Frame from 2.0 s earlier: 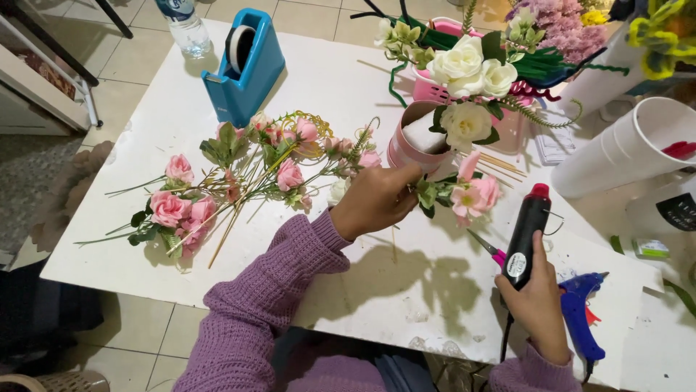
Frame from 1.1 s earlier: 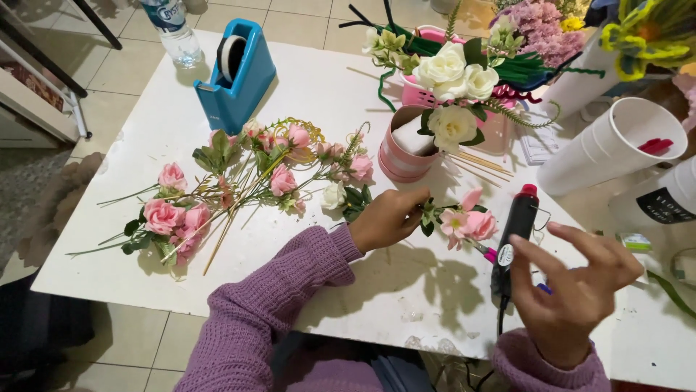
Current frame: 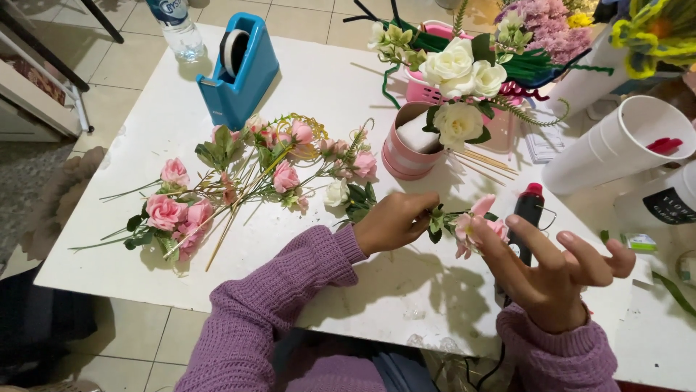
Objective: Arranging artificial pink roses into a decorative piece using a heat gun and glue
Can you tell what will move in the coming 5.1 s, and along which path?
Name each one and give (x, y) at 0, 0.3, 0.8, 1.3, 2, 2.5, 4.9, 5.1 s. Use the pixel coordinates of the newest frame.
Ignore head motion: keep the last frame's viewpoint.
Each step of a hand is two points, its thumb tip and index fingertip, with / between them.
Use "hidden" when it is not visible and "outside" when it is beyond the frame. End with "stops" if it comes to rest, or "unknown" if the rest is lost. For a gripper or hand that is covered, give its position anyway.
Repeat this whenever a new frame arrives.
pink artificial rose sprig: (465, 226) (459, 214) (442, 192) (443, 186) (436, 175) (439, 187) (427, 185) (424, 187)
left hand: (423, 214)/(428, 214) (422, 212)/(427, 209) (420, 206)/(414, 216) (439, 213)/(444, 205) (437, 206)/(437, 204) (436, 208)/(438, 211) (427, 204)/(425, 219) (423, 210)/(420, 223)
right hand: (467, 220)/(474, 230) (513, 246)/(503, 221) (482, 205)/(481, 190) (477, 198)/(485, 186) (477, 204)/(474, 196) (459, 198)/(465, 201) (572, 357)/(581, 301) (501, 279)/(541, 238)

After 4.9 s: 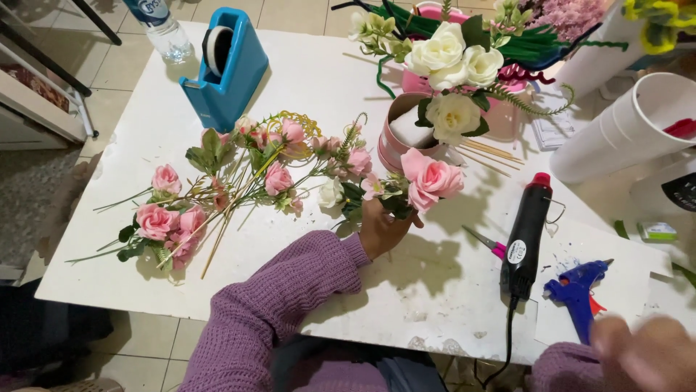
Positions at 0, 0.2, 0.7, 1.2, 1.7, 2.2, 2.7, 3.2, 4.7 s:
black heat gun with red nozzle: (525, 237) (525, 237) (518, 236) (559, 282) (520, 314) (499, 312) (491, 312) (486, 312) (493, 306)
right hand: (569, 371)/(579, 311) (498, 280)/(540, 236) (496, 265)/(537, 232) (595, 354)/(578, 267) (554, 318)/(505, 339) outside/(561, 312) outside/(531, 321) outside/(528, 320) outside/(530, 319)

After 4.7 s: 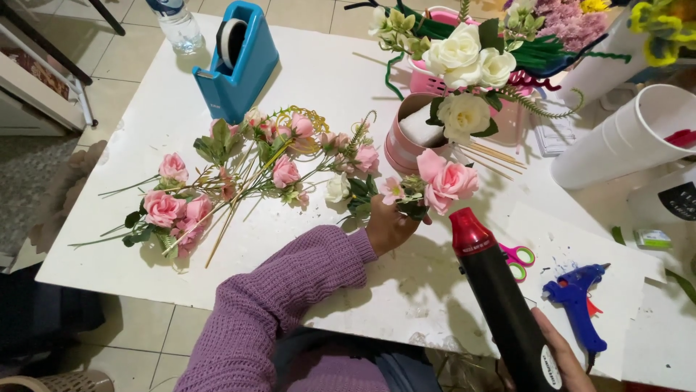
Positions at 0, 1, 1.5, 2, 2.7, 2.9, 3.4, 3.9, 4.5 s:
pink artificial rose sprig: (434, 184) (433, 184) (433, 184) (425, 167) (434, 176) (436, 177) (444, 181) (451, 187) (447, 203)
black heat gun with red nozzle: (501, 301) (497, 308) (513, 300) (514, 299) (515, 298) (516, 299) (521, 298) (531, 302) (529, 313)
right hand: outside/(536, 317) outside/(539, 319) (542, 355)/(533, 324) (541, 361)/(546, 311) (538, 373)/(550, 311) (534, 383)/(552, 314) (549, 336)/(521, 330) (569, 379)/(571, 320) outside/(572, 329)

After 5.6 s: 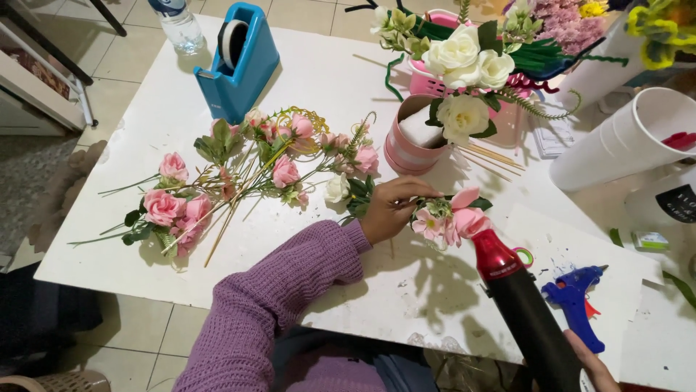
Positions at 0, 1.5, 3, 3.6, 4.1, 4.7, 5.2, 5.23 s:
pink artificial rose sprig: (450, 217) (449, 204) (447, 200) (439, 191) (435, 193) (438, 215) (443, 231) (445, 229)
black heat gun with red nozzle: (526, 316) (520, 316) (519, 308) (526, 251) (497, 233) (477, 240) stops
left hand: (422, 195)/(438, 193) (407, 194)/(433, 185) (424, 191)/(429, 183) (420, 190)/(415, 196) (415, 194)/(408, 203) (424, 210)/(422, 214) (429, 223)/(430, 218) (428, 222)/(429, 219)
right hand: (555, 391)/(572, 332) (566, 364)/(558, 332) (558, 345)/(539, 321) (515, 299)/(550, 253) (485, 273)/(519, 233) (502, 240)/(506, 208) (460, 222)/(463, 212) (461, 222)/(465, 213)

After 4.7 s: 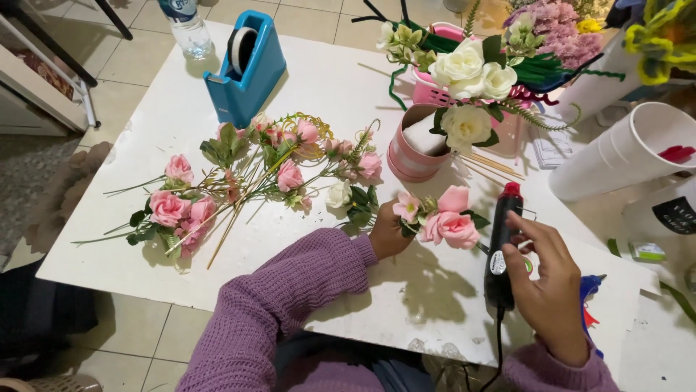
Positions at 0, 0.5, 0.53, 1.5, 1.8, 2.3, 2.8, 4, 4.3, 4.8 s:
pink artificial rose sprig: (442, 220) (447, 236) (449, 235) (444, 220) (447, 224) (440, 198) (439, 191) (434, 189) stops
left hand: (429, 215)/(426, 219) (433, 228)/(433, 224) (432, 227)/(433, 224) (428, 218)/(427, 219) (429, 219)/(426, 226) (426, 209)/(417, 214) (428, 210)/(425, 208) (424, 201)/(416, 217) stops
right hand: (506, 245)/(510, 214) (466, 227)/(469, 216) (467, 226)/(471, 218) (467, 230)/(476, 225) (494, 222)/(487, 209) (456, 234)/(477, 186) (452, 205)/(467, 200) (472, 197)/(476, 195) (452, 200)/(453, 203) (459, 195)/(460, 195)

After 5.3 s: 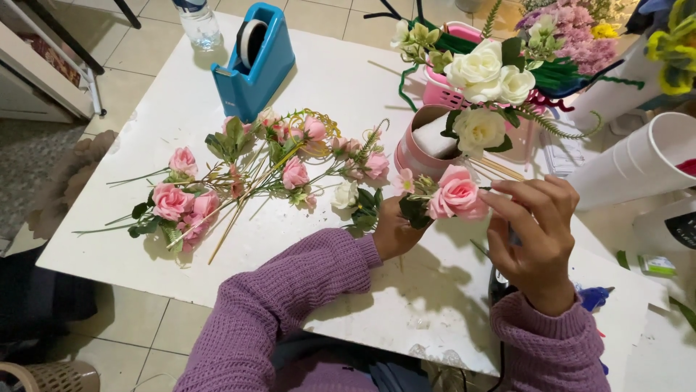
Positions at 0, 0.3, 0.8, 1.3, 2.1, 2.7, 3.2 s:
pink artificial rose sprig: (444, 195) (444, 196) (440, 196) (447, 208) (451, 202) (453, 200) (452, 225)
left hand: (436, 210)/(427, 221) (435, 208)/(426, 221) (423, 213)/(424, 214) (433, 215)/(427, 218) (443, 211)/(428, 221) (439, 215)/(434, 215) (437, 221)/(440, 208)
right hand: (501, 206)/(483, 198) (496, 211)/(484, 197) (495, 210)/(480, 195) (466, 214)/(473, 224) (480, 222)/(467, 222) (480, 212)/(469, 220) (498, 228)/(496, 227)

